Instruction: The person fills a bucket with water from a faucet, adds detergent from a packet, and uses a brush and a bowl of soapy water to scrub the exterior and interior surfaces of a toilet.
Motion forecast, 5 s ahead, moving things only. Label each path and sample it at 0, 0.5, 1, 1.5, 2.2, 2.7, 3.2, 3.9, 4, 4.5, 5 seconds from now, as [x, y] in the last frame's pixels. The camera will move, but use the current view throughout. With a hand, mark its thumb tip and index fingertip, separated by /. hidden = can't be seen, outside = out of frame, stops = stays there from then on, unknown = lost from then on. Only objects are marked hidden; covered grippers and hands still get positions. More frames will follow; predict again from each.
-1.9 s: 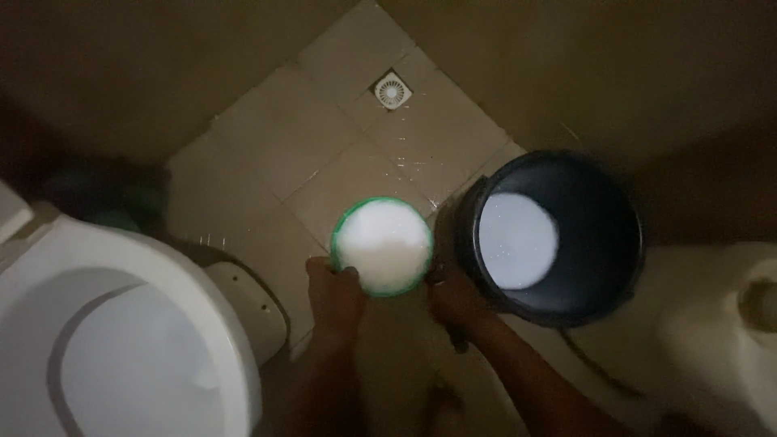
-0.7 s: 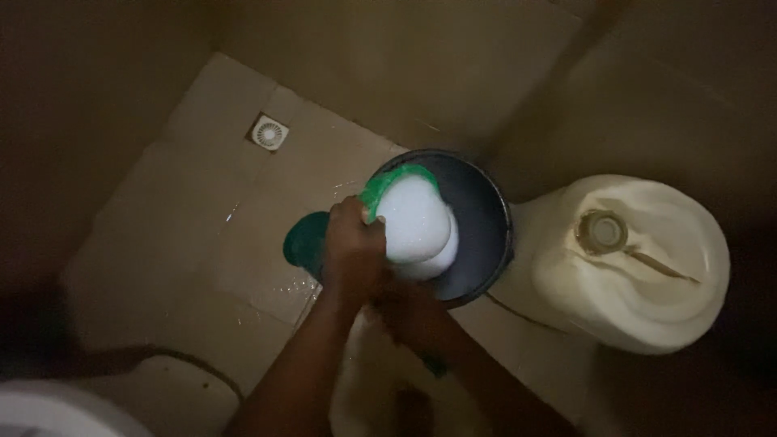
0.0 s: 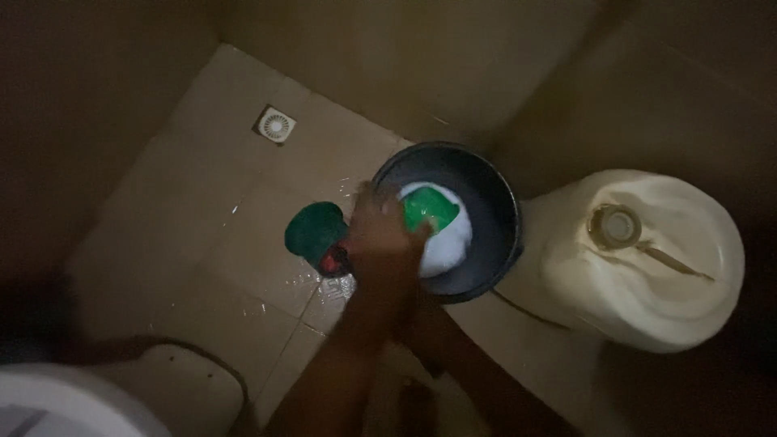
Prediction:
green plastic bowl: [427, 211] [398, 211] [398, 211] [398, 211] [398, 211] [422, 214] [426, 215] [420, 163] [392, 147] hidden hidden
red and green toilet brush: [376, 303] [339, 294] [341, 257] [326, 264] [364, 216] [423, 155] [422, 160] [448, 147] [449, 131] outside hidden
dark green brush holder: [318, 239] [286, 244] [261, 254] [323, 301] [330, 282] stops
left hand: [424, 231]/[393, 201] [288, 221]/[272, 255] [262, 228]/[235, 245] [330, 294]/[312, 293] [305, 206]/[306, 203] [413, 232]/[409, 231] [427, 239]/[424, 235] [386, 180]/[374, 175] [355, 171]/[344, 176] unknown
right hand: [367, 305]/[362, 281] [349, 333]/[341, 307] [355, 286]/[351, 263] [337, 282]/[335, 286] [378, 252]/[376, 233] [438, 187]/[439, 164] [434, 190]/[429, 174] [456, 168]/[462, 167] [459, 156]/[449, 154] [171, 15]/[224, 46] unknown

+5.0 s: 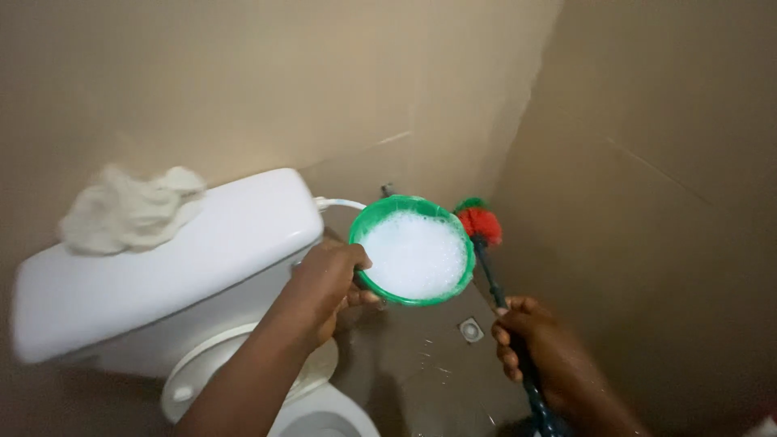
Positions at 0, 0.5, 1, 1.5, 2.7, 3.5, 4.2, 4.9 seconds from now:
green plastic bowl: [410, 250] [249, 233] [95, 228] [83, 211] [106, 231] [670, 350] outside outside
red and green toilet brush: [498, 295] [400, 270] [289, 272] [253, 245] [275, 156] outside hidden outside
white cloth: [131, 209] [131, 209] [131, 209] [131, 209] [195, 216] outside hidden outside
left hand: [365, 259]/[369, 262] [180, 257]/[197, 263] [25, 244]/[45, 252] [24, 233]/[34, 219] [38, 256]/[67, 239] [600, 326]/[597, 322] outside outside
right hand: [498, 307]/[500, 313] [407, 289]/[405, 287] [306, 296]/[301, 275] [266, 265]/[260, 245] [237, 211]/[239, 196] outside unknown

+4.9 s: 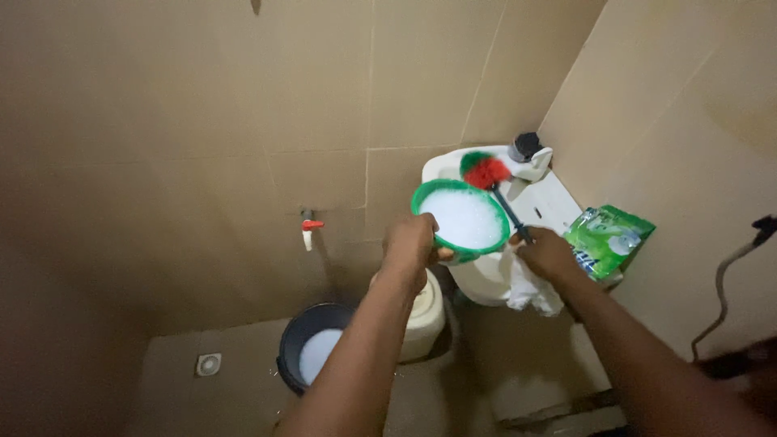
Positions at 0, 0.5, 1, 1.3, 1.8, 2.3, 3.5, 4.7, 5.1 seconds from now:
green plastic bowl: [460, 218] [436, 215] [359, 225] [296, 231] outside hidden hidden hidden hidden
red and green toilet brush: [514, 218] [518, 208] [467, 213] [385, 211] [131, 316] outside outside outside outside
white cloth: [532, 284] [511, 277] [453, 229] hidden hidden hidden hidden hidden hidden
left hand: [432, 221]/[437, 226] [406, 222]/[412, 224] [328, 238]/[334, 239] [257, 253]/[265, 256] outside unknown
right hand: [520, 252]/[516, 244] [519, 238]/[517, 231] [466, 241]/[461, 238] [374, 236]/[370, 230] [115, 346]/[127, 343] outside outside outside outside

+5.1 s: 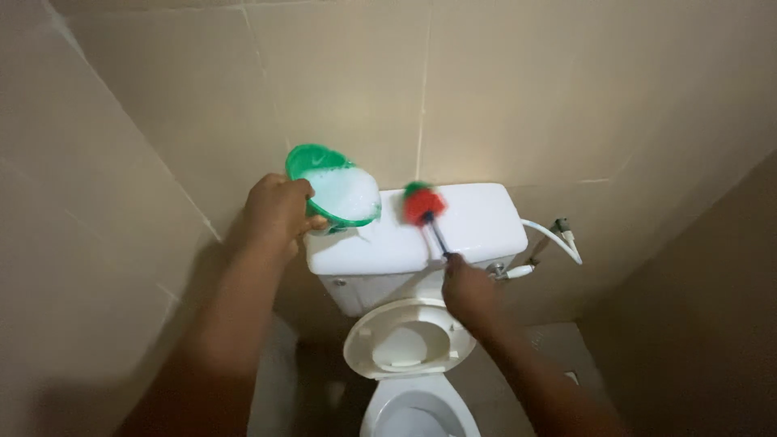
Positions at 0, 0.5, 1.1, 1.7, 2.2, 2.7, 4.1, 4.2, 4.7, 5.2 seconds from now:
green plastic bowl: [334, 188] [317, 211] [357, 237] [366, 249] [361, 304] [367, 319] [372, 367] [366, 366] [387, 374] [379, 343]
red and green toilet brush: [444, 249] [461, 251] [492, 284] [457, 294] [468, 328] [461, 329] [446, 365] [440, 396] [434, 434] [437, 400]
left hand: [308, 186]/[307, 189] [289, 203]/[287, 206] [323, 229]/[323, 228] [341, 241]/[336, 243] [342, 285]/[338, 289] [342, 304]/[342, 310] [354, 341]/[355, 327] [355, 358]/[357, 344] [373, 383]/[367, 369] [367, 354]/[359, 348]
right hand: [445, 267]/[446, 270] [457, 270]/[457, 267] [502, 300]/[498, 295] [469, 305]/[462, 308] [474, 347]/[482, 353] [471, 346]/[467, 350] [448, 382]/[450, 391] [442, 413]/[444, 424] outside [444, 408]/[443, 414]

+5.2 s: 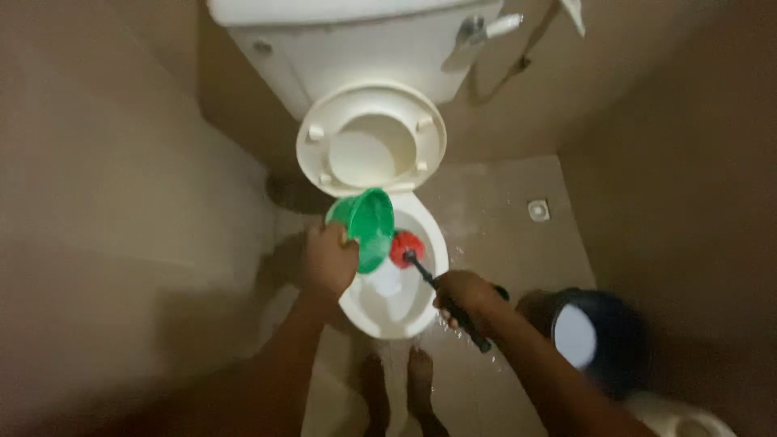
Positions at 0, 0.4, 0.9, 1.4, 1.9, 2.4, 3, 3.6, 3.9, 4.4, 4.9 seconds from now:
green plastic bowl: [363, 228] [357, 199] [440, 31] [572, 217] [632, 311] [603, 335] [581, 346] [648, 293] [619, 232] [638, 205] [594, 240]
red and green toilet brush: [431, 282] [491, 246] [647, 144] [671, 311] [664, 384] [636, 382] [619, 374] [723, 324] [707, 246] [775, 211] [704, 222]
toilet seat with lid: [371, 141] [371, 141] [371, 141] [371, 141] [371, 141] [371, 141] [371, 141] [371, 141] [371, 141] [371, 141] [399, 220]
left hand: [349, 240]/[341, 234] [348, 122]/[339, 119] outside [552, 201]/[533, 198] [622, 305]/[620, 297] [593, 336]/[592, 337] [577, 340]/[574, 336] [618, 269]/[607, 266] [577, 203]/[563, 204] [396, 123]/[394, 102] [392, 196]/[395, 177]
right hand: [438, 289]/[437, 295] [499, 238]/[495, 258] [674, 162]/[643, 188] [668, 326]/[668, 325] [653, 392]/[652, 389] [622, 385]/[617, 389] [600, 384]/[600, 381] [683, 320]/[684, 328] [658, 259]/[673, 261] [700, 235]/[717, 234] [649, 254]/[664, 247]

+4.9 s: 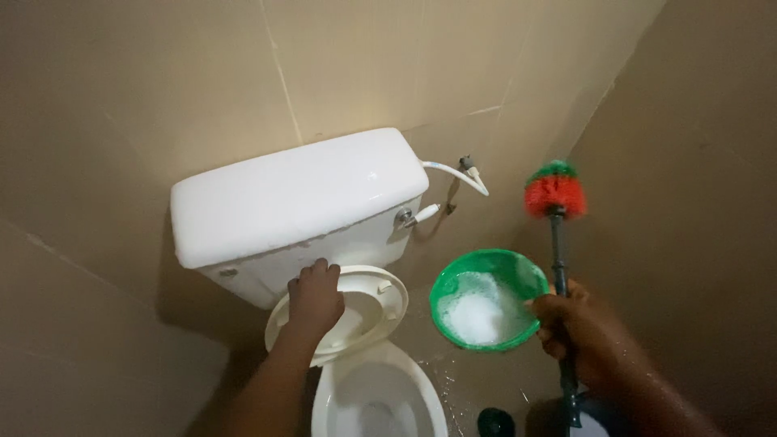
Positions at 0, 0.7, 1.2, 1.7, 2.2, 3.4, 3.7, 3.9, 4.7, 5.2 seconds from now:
green plastic bowl: [489, 300] [423, 326] [389, 329] [465, 324] [487, 338] [482, 352] [438, 357] [446, 361] [438, 335] [523, 342]
red and green toilet brush: [560, 269] [474, 288] [440, 299] [517, 305] [531, 323] [507, 338] [445, 341] [465, 346] [456, 324] [564, 348]
toilet seat with lid: [340, 314] [343, 343] [322, 341] [330, 266] [319, 249] stops
left hand: [333, 294]/[334, 277] [363, 388]/[371, 374] [338, 361]/[342, 358] [324, 262]/[308, 230] [426, 316]/[427, 309] [418, 360]/[412, 357] [409, 355]/[405, 342] [403, 375]/[398, 365] [403, 337]/[401, 331] [498, 333]/[493, 329]
right hand: [530, 303]/[543, 295] [449, 324]/[463, 323] [416, 325]/[429, 322] [500, 339]/[505, 331] [518, 351]/[522, 346] [499, 360]/[499, 354] [446, 363]/[448, 357] [460, 367]/[459, 361] [450, 342]/[451, 339] [551, 356]/[555, 359]

